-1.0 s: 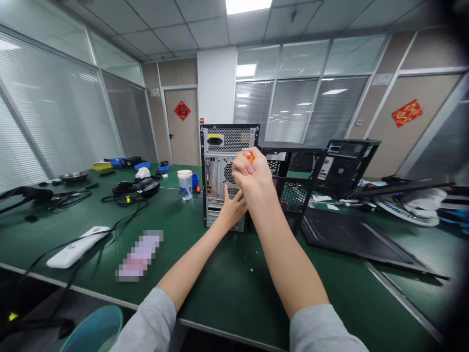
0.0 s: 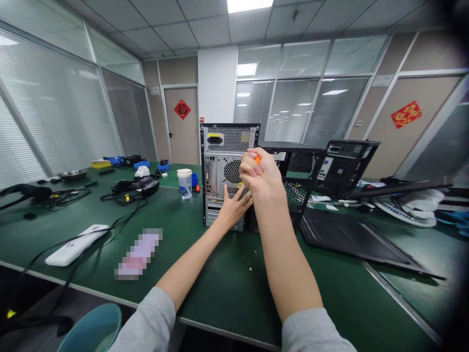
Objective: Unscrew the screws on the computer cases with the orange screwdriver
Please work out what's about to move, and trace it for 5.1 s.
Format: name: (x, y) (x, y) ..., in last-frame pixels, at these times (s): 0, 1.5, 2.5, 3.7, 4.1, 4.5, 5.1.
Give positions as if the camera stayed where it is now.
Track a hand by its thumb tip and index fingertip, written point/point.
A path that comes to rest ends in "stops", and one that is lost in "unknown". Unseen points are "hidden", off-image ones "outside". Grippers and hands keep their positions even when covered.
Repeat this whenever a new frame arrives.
orange and black screwdriver: (257, 159) hidden (251, 196) (259, 243) (262, 242) (264, 236) (261, 239)
right hand: (248, 150)/(260, 154) (260, 145)/(269, 156) (249, 186)/(245, 189) (257, 247)/(255, 242) (260, 247)/(259, 241) (265, 242)/(262, 237) (264, 245)/(258, 238)

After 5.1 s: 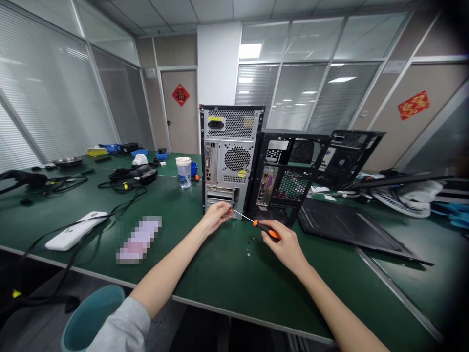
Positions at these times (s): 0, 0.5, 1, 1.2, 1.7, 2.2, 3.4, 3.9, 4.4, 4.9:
orange and black screwdriver: (261, 226) (261, 226) (257, 227) (255, 229) (253, 231) (260, 236) (249, 241) (247, 239) (246, 238) (249, 236)
small metal screw: (232, 207) (231, 209) (232, 210) (234, 210) (234, 208) (251, 205) hidden hidden hidden hidden
left hand: (231, 205)/(228, 209) (233, 206)/(228, 209) (234, 206)/(230, 210) (234, 206)/(231, 210) (230, 200)/(231, 206) (227, 210)/(230, 200) (228, 212)/(230, 201) stops
right hand: (264, 231)/(258, 225) (264, 232)/(258, 226) (261, 233)/(257, 225) (258, 235)/(255, 227) (256, 237)/(255, 234) (256, 232)/(260, 235) (245, 234)/(250, 239) (244, 232)/(244, 236) (246, 231)/(244, 234) (246, 228)/(245, 231)

